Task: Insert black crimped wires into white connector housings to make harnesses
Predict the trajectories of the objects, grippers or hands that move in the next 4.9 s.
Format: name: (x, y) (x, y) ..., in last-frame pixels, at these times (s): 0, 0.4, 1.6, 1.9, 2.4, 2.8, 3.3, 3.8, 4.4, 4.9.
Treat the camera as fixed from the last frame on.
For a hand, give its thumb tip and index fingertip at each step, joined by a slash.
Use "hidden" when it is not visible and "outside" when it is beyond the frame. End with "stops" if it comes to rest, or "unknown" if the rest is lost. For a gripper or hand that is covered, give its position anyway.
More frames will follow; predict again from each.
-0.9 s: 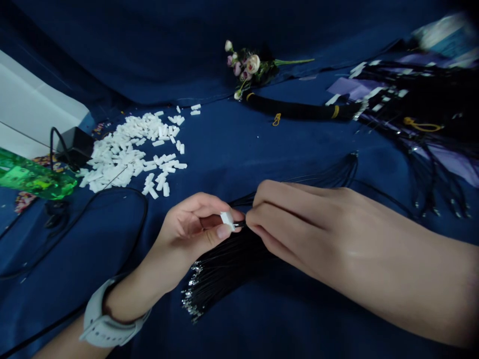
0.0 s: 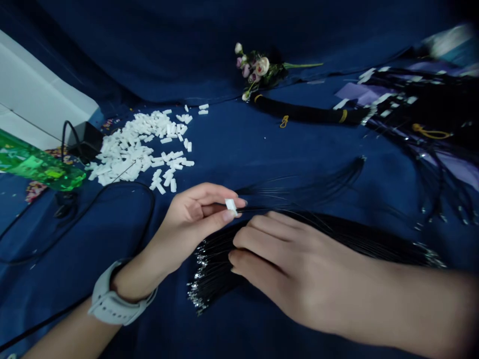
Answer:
black crimped wire: hidden hidden (246, 211) (247, 213) (248, 215) (247, 215) (246, 216) (243, 218) (331, 197) (338, 193)
left hand: (241, 211)/(240, 198) (241, 213)/(238, 201) (237, 209)/(232, 196) (239, 212)/(236, 199) (243, 212)/(238, 201) (242, 214)/(239, 200) (244, 217)/(245, 202) (245, 219)/(238, 206) (237, 208)/(228, 202) (236, 208)/(230, 207)
right hand: (249, 256)/(243, 263) (250, 242)/(251, 259) (263, 208)/(263, 221) (261, 210)/(261, 223) (264, 212)/(264, 223) (271, 214)/(266, 221) (270, 214)/(264, 223) (261, 219)/(250, 222) (263, 257)/(260, 262) (252, 254)/(255, 273)

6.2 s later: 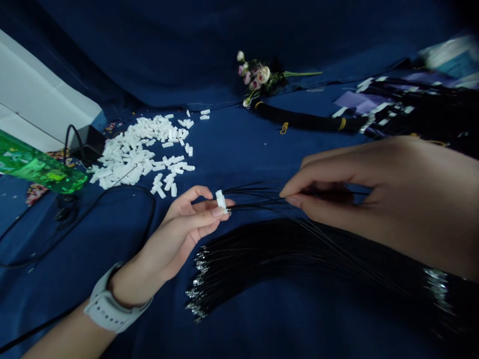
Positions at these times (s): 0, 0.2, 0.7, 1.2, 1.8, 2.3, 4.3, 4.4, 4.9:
white connector housing with black wires: (221, 200) (221, 201) (222, 202) (223, 203) (226, 206) (229, 209) hidden hidden hidden
black crimped wire: (283, 198) (284, 198) (283, 196) (283, 197) (272, 211) (245, 218) hidden hidden hidden
left hand: (226, 208)/(212, 200) (225, 207)/(212, 199) (226, 209)/(212, 201) (230, 211)/(215, 203) (234, 213)/(217, 205) (236, 216)/(219, 210) (267, 272)/(305, 252) (265, 268)/(303, 251) (256, 261)/(303, 246)
right hand: (303, 185)/(296, 210) (301, 187)/(295, 210) (293, 185)/(289, 199) (291, 190)/(293, 204) (280, 207)/(290, 217) (267, 218)/(262, 230) (475, 81)/outside (453, 96)/(474, 82) (455, 101)/(472, 80)

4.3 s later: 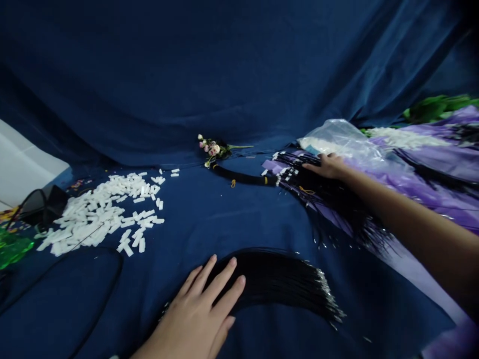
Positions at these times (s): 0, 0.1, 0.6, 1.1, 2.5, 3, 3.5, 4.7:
left hand: (224, 309)/(248, 280) (223, 306)/(247, 279) (214, 299)/(247, 275) (206, 298)/(246, 274) (206, 295)/(245, 272) (221, 279)/(232, 253) (209, 257)/(207, 229) (192, 247)/(195, 243)
right hand: (307, 165)/(311, 161) (305, 169)/(311, 162) (307, 171)/(310, 161) (299, 188)/(300, 183) (306, 188)/(306, 183) (239, 268)/(234, 248) (226, 280)/(219, 253) (225, 245)/(214, 244)

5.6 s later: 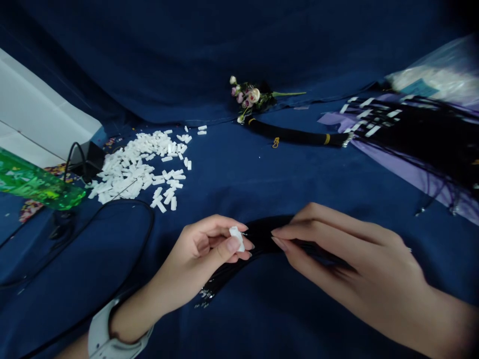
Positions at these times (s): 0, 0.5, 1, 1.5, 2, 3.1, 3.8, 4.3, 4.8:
white connector housing: (237, 238) (240, 246) (244, 253) (247, 269) (257, 296) (247, 272) (238, 261) stops
black crimped wire: (271, 235) (270, 237) (267, 243) (262, 263) (303, 295) hidden hidden hidden hidden
black crimped wire: hidden hidden hidden hidden hidden (298, 200) (296, 236) (295, 237) (292, 240)
left hand: (244, 235)/(249, 230) (249, 243)/(255, 235) (256, 251)/(259, 245) (261, 269)/(269, 262) (264, 298)/(274, 300) (255, 265)/(256, 264) (246, 255)/(250, 253) (247, 255)/(250, 251) (248, 254)/(251, 248)
right hand: (285, 237)/(276, 239) (284, 239)/(276, 242) (281, 250)/(275, 251) (276, 265)/(267, 273) (265, 250)/(252, 241) (314, 201)/(291, 199) (319, 233)/(307, 236) (304, 228)/(299, 233) (307, 236)/(298, 238)

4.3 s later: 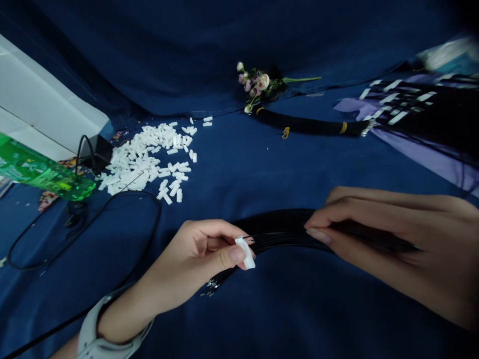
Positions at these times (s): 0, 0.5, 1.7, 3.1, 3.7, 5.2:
white connector housing: (245, 253) (247, 254) (258, 288) (261, 306) (269, 325) (248, 257)
black crimped wire: (306, 230) (303, 234) (269, 264) (278, 284) (294, 287) hidden
left hand: (254, 248)/(257, 244) (254, 247)/(258, 241) (264, 292)/(272, 292) (269, 297)/(272, 302) (283, 327)/(279, 322) (256, 246)/(260, 243)
right hand: (317, 221)/(312, 227) (320, 230)/(309, 232) (287, 265)/(295, 286) (292, 275)/(296, 290) (267, 235)/(262, 241) (326, 234)/(311, 235)

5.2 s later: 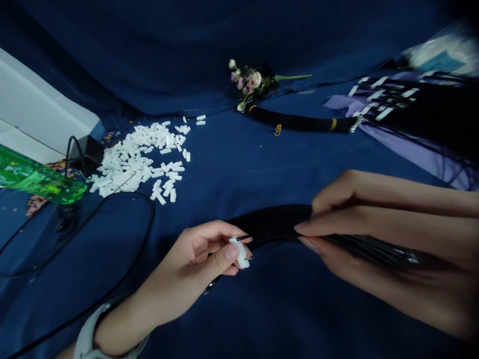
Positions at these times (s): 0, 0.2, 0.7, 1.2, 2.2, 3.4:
white connector housing: (240, 253) (238, 250) (237, 249) (237, 249) (248, 276) (255, 289)
black crimped wire: (297, 234) (290, 229) (286, 229) (284, 230) (263, 260) (264, 270)
left hand: (247, 242)/(252, 240) (244, 238)/(249, 237) (242, 237)/(247, 235) (244, 238)/(250, 235) (257, 268)/(264, 275) (268, 294)/(277, 284)
right hand: (314, 228)/(298, 229) (312, 231)/(302, 232) (298, 227)/(290, 230) (292, 227)/(285, 229) (284, 257)/(285, 279) (291, 267)/(273, 291)

